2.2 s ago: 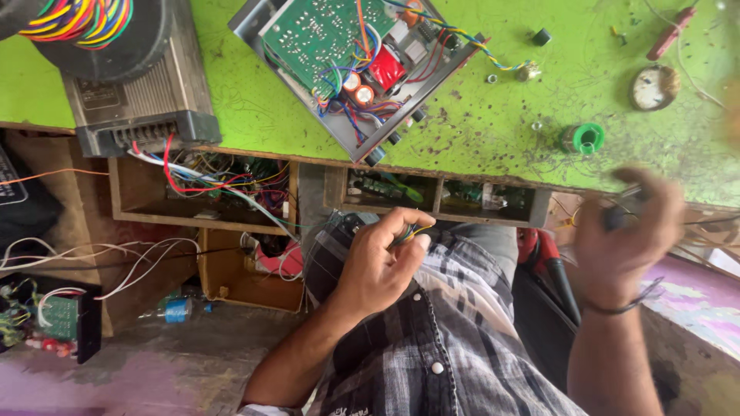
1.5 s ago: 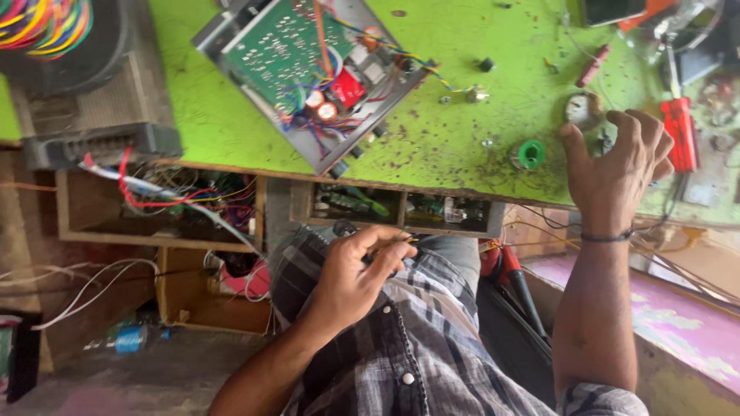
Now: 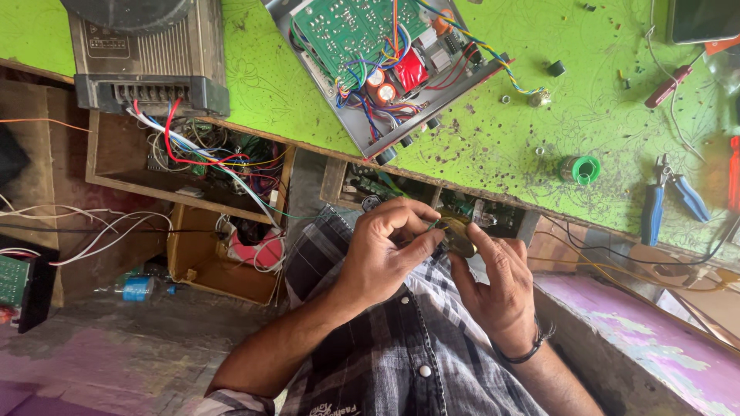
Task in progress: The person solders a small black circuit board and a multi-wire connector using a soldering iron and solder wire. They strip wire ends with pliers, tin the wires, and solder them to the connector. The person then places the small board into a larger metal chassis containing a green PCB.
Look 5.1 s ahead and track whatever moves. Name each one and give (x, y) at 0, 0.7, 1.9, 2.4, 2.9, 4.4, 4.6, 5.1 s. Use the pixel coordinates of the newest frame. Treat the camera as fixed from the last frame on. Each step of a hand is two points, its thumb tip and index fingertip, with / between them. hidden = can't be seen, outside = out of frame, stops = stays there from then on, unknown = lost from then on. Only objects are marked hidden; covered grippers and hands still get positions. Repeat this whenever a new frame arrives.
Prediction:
round metal flux tin: (458, 237) (458, 240) (468, 233) (469, 234) (514, 186) (520, 145) stops
small black circuit board with short wires: (405, 237) (403, 239) (414, 243) (414, 242) (420, 240) (418, 227) (416, 214) (429, 187)
metal potentiometer connector with twisted wires: (540, 99) (540, 99) (540, 99) (540, 99) (540, 99) hidden (470, 170) (479, 171)
left hand: (439, 237)/(424, 242) (438, 233)/(423, 243) (448, 242)/(433, 253) (450, 242)/(435, 250) (451, 249)/(440, 247) (418, 224)/(414, 230) (423, 217)/(425, 216) (458, 180)/(455, 177)
right hand: (452, 259)/(474, 226) (455, 259)/(475, 226) (467, 253)/(488, 220) (467, 253)/(485, 219) (501, 206)/(543, 174) (510, 141)/(531, 122) (462, 182)/(472, 156) (471, 178)/(481, 156)

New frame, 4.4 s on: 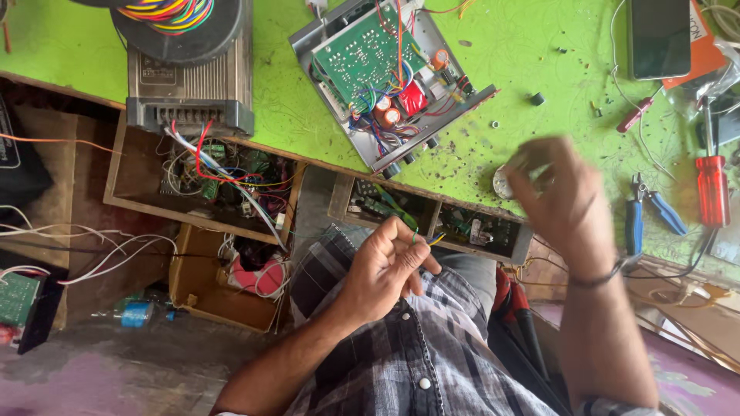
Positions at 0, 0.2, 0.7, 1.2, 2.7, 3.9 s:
small black circuit board with short wires: (422, 245) (420, 233) (431, 209) (414, 234) (411, 233) (421, 229)
metal potentiometer connector with twisted wires: hidden (468, 192) (473, 193) (455, 190) (443, 191) (448, 190)
left hand: (422, 242)/(418, 248) (427, 235)/(428, 236) (458, 202)/(455, 200) (441, 195)/(438, 199) (428, 198)/(427, 197) (434, 195)/(430, 196)
right hand: (504, 167)/(523, 150) (462, 204)/(471, 180) (470, 201)/(478, 181) (469, 205)/(472, 196) (450, 217)/(451, 195) unknown

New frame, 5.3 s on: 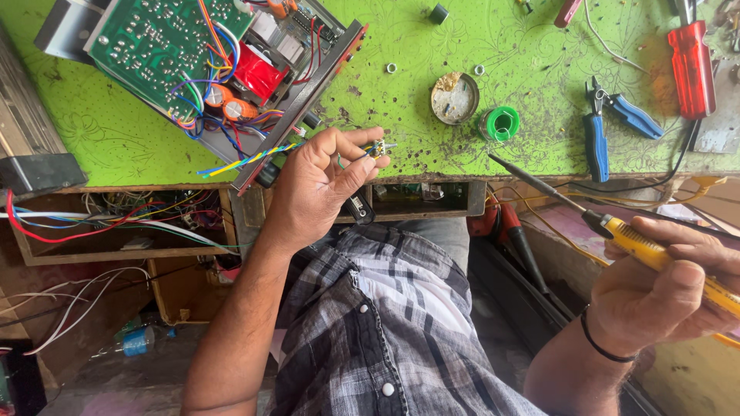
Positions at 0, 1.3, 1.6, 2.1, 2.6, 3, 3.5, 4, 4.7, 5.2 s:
metal potentiometer connector with twisted wires: (379, 148) (379, 147) (378, 146) (373, 149) (370, 151) (368, 151) stops
yellow soldering iron: (630, 237) (628, 235) (619, 226) (516, 192) (510, 191) (514, 192) (510, 192) (507, 189) (512, 191) (474, 139)
left hand: (371, 162)/(367, 166) (370, 161)/(366, 164) (370, 161)/(364, 165) (360, 162)/(356, 165) (355, 162)/(352, 165) stops
right hand: (694, 271)/(683, 250) (697, 272)/(685, 246) (667, 249)/(666, 230) (566, 192)/(553, 191) (557, 193)/(544, 197) (564, 194)/(550, 195) (558, 192)/(546, 192) (555, 190)/(542, 190) (565, 196)/(551, 195) (414, 190)/(409, 177)

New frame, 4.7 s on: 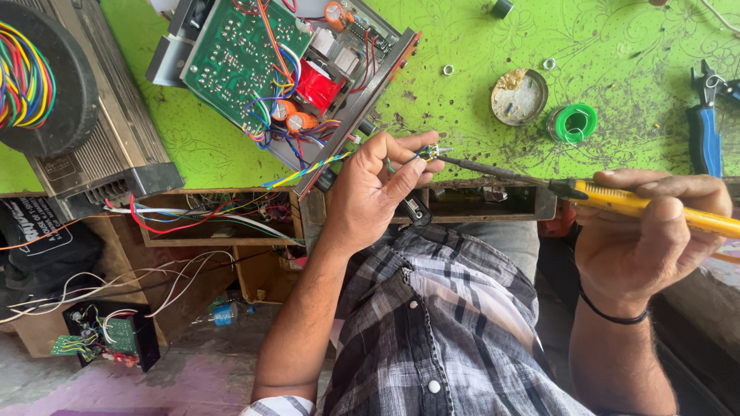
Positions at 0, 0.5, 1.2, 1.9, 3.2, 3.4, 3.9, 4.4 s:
small black circuit board with short wires: (415, 209) (414, 207) (408, 208) (411, 204) (397, 212) (405, 204) (406, 206) (406, 176)
yellow soldering iron: (601, 195) (556, 137) (520, 96) (600, 237) (543, 202) (551, 200) (505, 78) (503, 76)
left hand: (417, 161)/(414, 166) (415, 158)/(411, 161) (425, 155)/(423, 152) (427, 155)/(422, 157) (425, 160)/(425, 155) (426, 163)/(424, 158) (430, 169)/(424, 155) (428, 170)/(418, 148)
right hand: (672, 204)/(652, 201) (483, 191)/(477, 179) (460, 158)/(450, 139) (672, 262)/(647, 249) (535, 247)/(547, 239) (524, 226)/(529, 229) (449, 153)/(437, 123) (440, 154)/(435, 126)

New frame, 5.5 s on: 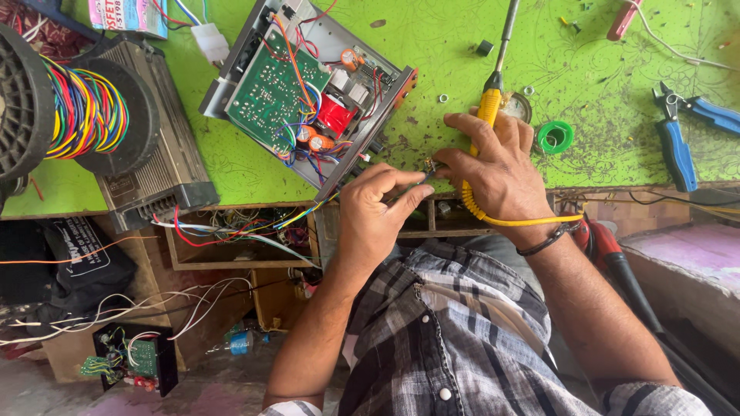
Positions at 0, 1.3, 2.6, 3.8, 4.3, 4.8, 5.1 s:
small black circuit board with short wires: (400, 194) (416, 227) (415, 229) hidden hidden hidden hidden
metal potentiometer connector with twisted wires: (431, 168) (425, 179) (428, 182) hidden (484, 131) (459, 146) (451, 157)
yellow soldering iron: (489, 106) (533, 188) (554, 247) hidden (551, 79) (524, 92) (516, 104)
left hand: (429, 189)/(421, 176) (424, 195)/(416, 201) (425, 198)/(417, 200) (474, 151)/(464, 143) (475, 152)/(469, 132) (444, 163)/(441, 153) (439, 168)/(432, 164)
right hand: (440, 182)/(439, 161) (507, 229)/(523, 204) (584, 266)/(585, 248) unknown

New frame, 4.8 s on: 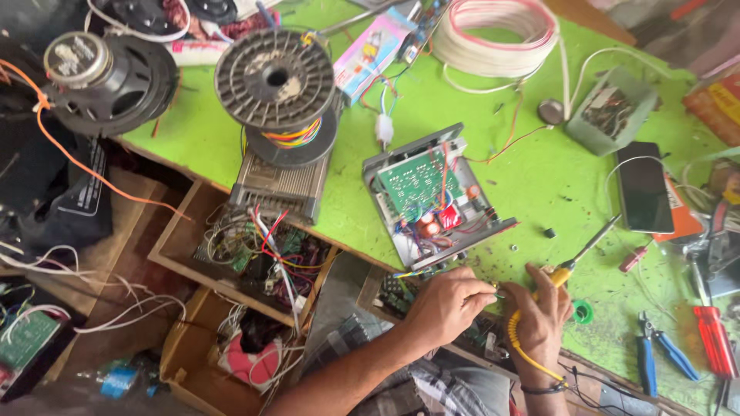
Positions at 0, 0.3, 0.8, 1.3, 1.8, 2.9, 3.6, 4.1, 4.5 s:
metal potentiometer connector with twisted wires: (498, 291) (488, 296) (471, 290) (482, 289) (479, 286) (467, 308) stops
yellow soldering iron: (558, 277) (549, 283) (531, 280) (540, 273) (537, 269) outside outside outside outside
left hand: (491, 298)/(490, 289) (483, 299)/(476, 294) (464, 292)/(459, 290) (478, 286)/(469, 282) (478, 283)/(470, 281) (464, 314)/(453, 312) stops
right hand: (505, 298)/(505, 285) (495, 305)/(495, 290) (485, 305)/(484, 292) (487, 296)/(490, 279) (479, 286)/(485, 271) outside outside outside outside

